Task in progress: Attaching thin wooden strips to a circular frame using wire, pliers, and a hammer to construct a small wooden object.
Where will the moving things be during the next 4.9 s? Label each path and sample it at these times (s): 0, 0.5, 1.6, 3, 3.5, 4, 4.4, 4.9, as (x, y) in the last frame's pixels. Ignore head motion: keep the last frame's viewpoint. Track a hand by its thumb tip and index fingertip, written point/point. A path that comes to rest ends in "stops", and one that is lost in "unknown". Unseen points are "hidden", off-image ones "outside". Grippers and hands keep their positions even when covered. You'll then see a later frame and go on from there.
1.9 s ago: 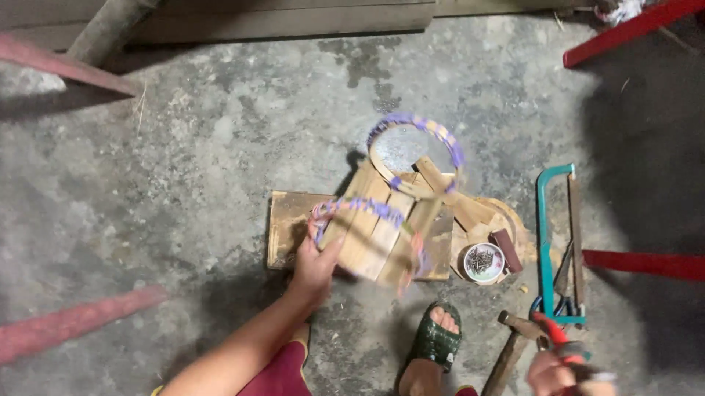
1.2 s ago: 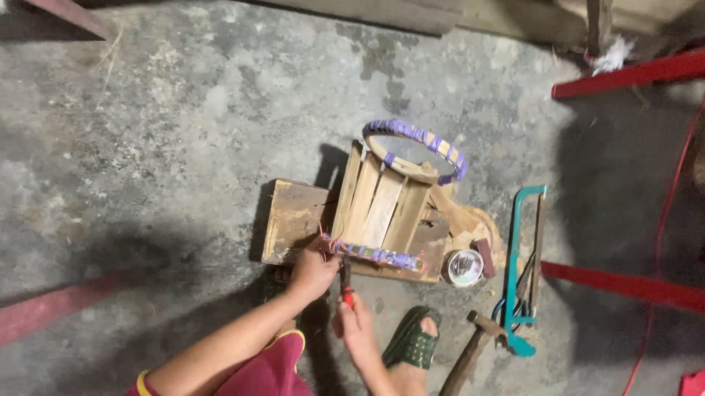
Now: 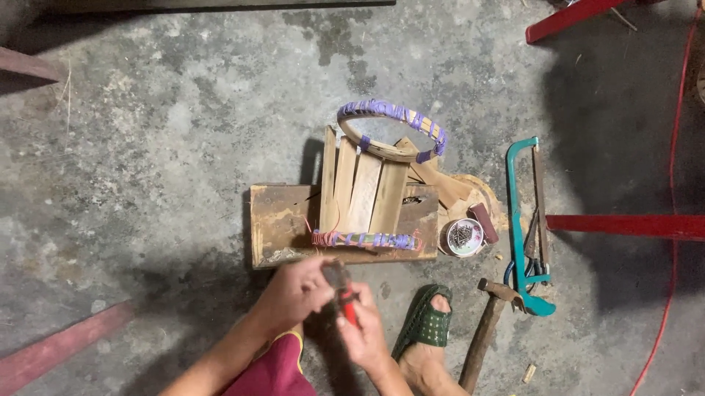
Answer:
red-handled pliers: (344, 295) (340, 284) (333, 277) (331, 285) stops
purple-wrapped hoop with attached slat: (392, 131) (395, 134) (381, 131) (381, 132) (382, 136) (383, 136) (381, 133) (376, 135)
left hand: (325, 287)/(336, 270) (323, 253)/(326, 236) (315, 253)/(321, 242) (312, 256)/(319, 244) (317, 256)/(321, 246) (317, 258)/(321, 244) (317, 260)/(313, 233) (320, 262)/(318, 230)
right hand: (335, 321)/(334, 318) (332, 310)/(328, 319) (329, 297)/(322, 296) (332, 302)/(326, 308) (329, 302)/(320, 275) (330, 300)/(330, 299) (335, 306)/(327, 293) (332, 311)/(330, 258)

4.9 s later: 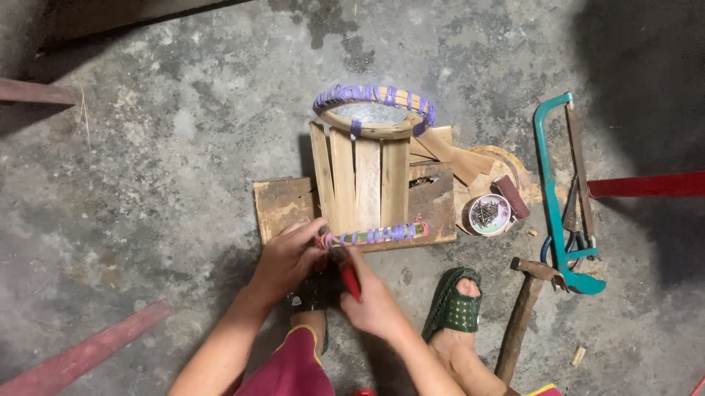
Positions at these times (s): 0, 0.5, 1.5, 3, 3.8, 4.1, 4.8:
red-handled pliers: (348, 273) (345, 281) (339, 277) (332, 287) (445, 316) (499, 231) (491, 216)
purple-wrapped hoop with attached slat: (374, 112) (387, 121) (382, 123) (342, 129) (349, 126) (339, 121) (330, 111)
hoop wrapped in orange and purple wire: (372, 234) (374, 238) (368, 242) (362, 238) (340, 232) (335, 230) (346, 226)
light wooden slat: (322, 173) (327, 178) (322, 180) (322, 195) (301, 184) stops
grey-brown wooden slat: (343, 178) (348, 183) (346, 184) (346, 192) (324, 188) (317, 180) (322, 180)
tan bamboo slat: (394, 183) (399, 191) (396, 193) (392, 188) (373, 191) (367, 186) (371, 175)
left hand: (327, 252)/(323, 220) (321, 251)/(324, 228) (315, 249)/(317, 232) (317, 258)/(317, 248) (300, 245)/(297, 235) (319, 254)/(313, 224) (322, 245)/(289, 211)
right hand: (348, 298)/(342, 245) (343, 305)/(331, 282) (342, 296)/(339, 255) (330, 295)/(336, 258) (450, 335)/(431, 321) (492, 249)/(496, 221) (477, 228)/(484, 212)

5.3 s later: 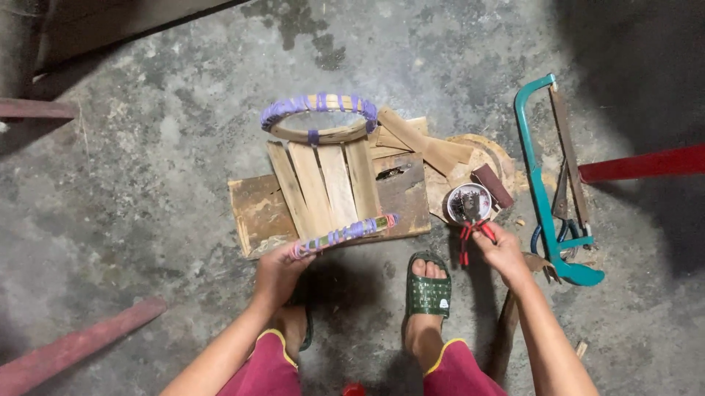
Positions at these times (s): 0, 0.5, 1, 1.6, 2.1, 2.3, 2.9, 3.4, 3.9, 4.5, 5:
red-handled pliers: (474, 227) (413, 287) (431, 245) (370, 241) (344, 303) stops
purple-wrapped hoop with attached slat: (319, 119) (303, 110) (277, 120) (265, 70) (351, 154) (354, 159) (380, 151) (387, 163) stops
hoop wrapped in orange and purple wire: (343, 235) (376, 190) (358, 142) (370, 152) (402, 263) (399, 266) (395, 277) (401, 275) (391, 289) (394, 294) (390, 289)
light wooden slat: (286, 189) (284, 180) (271, 186) (267, 159) (297, 210) (300, 217) (332, 215) (327, 232) (330, 232) (345, 240) (347, 237)
grey-brown wooden slat: (312, 187) (304, 175) (318, 195) (301, 158) (304, 209) (305, 216) (356, 208) (346, 237) (350, 235) (370, 237) (386, 231)
tan bamboo slat: (363, 181) (373, 167) (364, 149) (353, 121) (364, 198) (366, 202) hidden hidden hidden hidden hidden
left hand: (319, 253)/(312, 245) (339, 216)/(334, 211) (349, 204)/(336, 201) (351, 194)/(338, 203) (355, 278)/(357, 267) (329, 256)/(316, 258) (332, 246)/(315, 211) (338, 235)/(333, 213) (343, 228)/(309, 179) (358, 176)/(359, 183) (363, 165)/(359, 173)
right hand: (477, 232)/(473, 230) (428, 283)/(424, 287) (430, 258)/(425, 254) (389, 247)/(385, 232) (337, 237)/(326, 221) (328, 247)/(322, 218) (361, 243)/(343, 224) (384, 264)/(368, 243) (343, 219)/(353, 188) (370, 216)/(364, 210) (393, 204)/(389, 210)

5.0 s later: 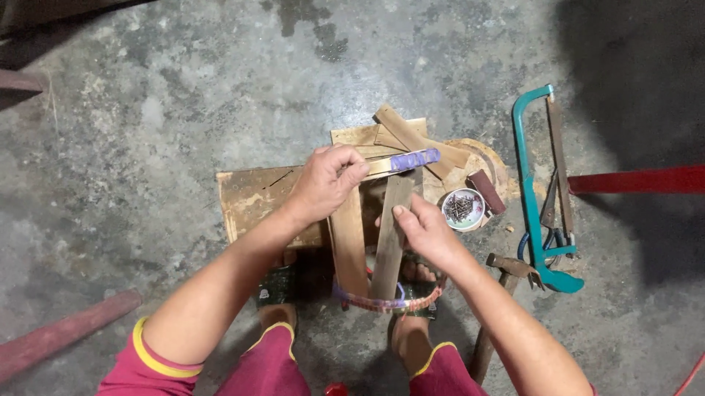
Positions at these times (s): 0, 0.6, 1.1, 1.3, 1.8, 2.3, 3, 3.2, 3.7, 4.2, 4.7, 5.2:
purple-wrapped hoop with attached slat: (392, 165) (376, 132) (388, 196) (377, 196) (376, 199) (369, 143) (396, 204) (408, 211) (418, 189) (389, 169) (380, 163) (382, 165)
hoop wrapped in orange and purple wire: (388, 295) (393, 264) (397, 285) (387, 276) (380, 265) (319, 222) (331, 271) (345, 306) (323, 303) (317, 266) (298, 248) (298, 257)
light wooden slat: (347, 240) (334, 192) (314, 241) (304, 231) (292, 220) (278, 186) (301, 209) (304, 234) (285, 241) (247, 295) (455, 214) (457, 174)
grey-brown wooden slat: (390, 236) (374, 190) (359, 195) (359, 202) (338, 263) (453, 198) (445, 218) (442, 226) (431, 251) stops
tan bamboo slat: hidden hidden (350, 315) (350, 312) (336, 311) (323, 243) (316, 278) (313, 301) (325, 258) (335, 225) (313, 232) (319, 233)
left hand: (368, 166)/(362, 175) (377, 281)/(369, 265) (331, 284)/(329, 255) (342, 289)/(333, 249) (328, 254)/(325, 221) (266, 231)/(256, 202) (285, 242)/(280, 224) (298, 264)/(296, 248) (288, 243)/(278, 211) (288, 241)/(272, 209) (263, 215)/(267, 211) (282, 235)/(282, 222)
right hand: (395, 208)/(389, 213) (441, 242)/(436, 216) (348, 251)/(355, 200) (340, 236)/(344, 226) (352, 259)/(353, 247) (468, 216)/(484, 195) (355, 246)/(349, 221) (313, 235)/(321, 189) (327, 205)/(330, 192) (327, 265)/(325, 255) (488, 211)/(478, 207) (489, 184)/(481, 178)

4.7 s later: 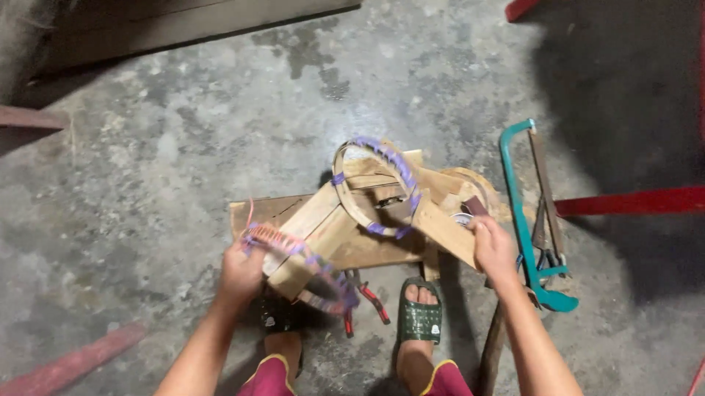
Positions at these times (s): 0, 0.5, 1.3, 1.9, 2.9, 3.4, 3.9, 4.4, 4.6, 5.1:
purple-wrapped hoop with attached slat: (376, 187) (377, 188) (396, 189) (365, 187) (420, 203) (418, 209) (423, 156) (365, 104) (287, 70) (287, 70)
hoop wrapped in orange and purple wire: (300, 268) (301, 276) (332, 265) (255, 226) (315, 196) (314, 186) (332, 172) (267, 181) (247, 218) (271, 240)
light wooden slat: (446, 231) (445, 196) (423, 144) stops
tan bamboo slat: (314, 253) (320, 253) (326, 270) (350, 258) (348, 246) (336, 245) (359, 206) (455, 177) (429, 170) (440, 187)
left hand: (267, 237)/(270, 233) (286, 255)/(285, 243) (284, 244)/(291, 250) (275, 260)/(291, 259) (314, 233)/(318, 215) (315, 212)/(320, 208) (320, 224)/(323, 218) (222, 196)/(236, 187) (190, 225)/(208, 223) (218, 184)/(191, 155)
right hand: (476, 230)/(467, 226) (475, 206)/(468, 200) (343, 274)/(326, 251) (401, 254)/(398, 238) (373, 256)/(366, 239) (337, 260)/(316, 216) (371, 236)/(366, 183) (442, 195)/(465, 165) (428, 185)/(444, 160) (387, 195)/(379, 176)

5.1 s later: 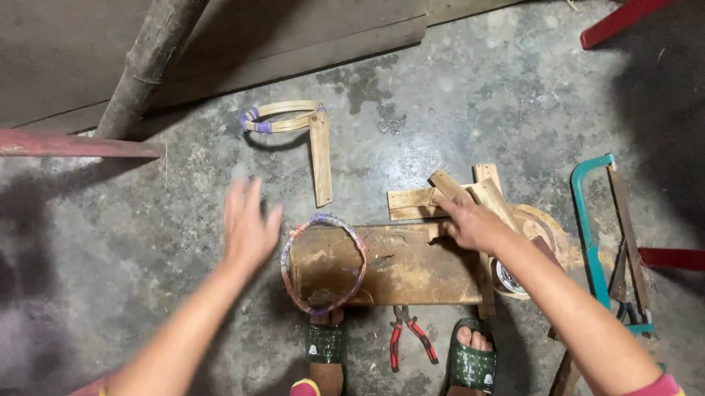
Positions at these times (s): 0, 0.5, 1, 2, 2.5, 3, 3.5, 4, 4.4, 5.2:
purple-wrapped hoop with attached slat: (283, 117) (277, 96) (415, 252) (438, 281) (441, 270) (423, 280) (417, 324) (407, 306) (413, 310) (408, 294)
left hand: (283, 208)/(263, 180) (311, 144)/(297, 136) (407, 329)/(422, 299) (436, 345)/(432, 332) (434, 294)/(436, 284) (404, 305)/(401, 296) (414, 289)/(407, 277) (406, 275)/(411, 262) (407, 269)/(413, 263) (390, 291)/(391, 260)
right hand: (444, 229)/(437, 207) (462, 261)/(446, 241) (476, 327)/(463, 301) (480, 347)/(473, 326) (482, 318)/(474, 283) (437, 335)/(432, 322) (461, 325)/(450, 319) (463, 335)/(453, 319) (500, 314)/(487, 304) (510, 269)/(522, 234)

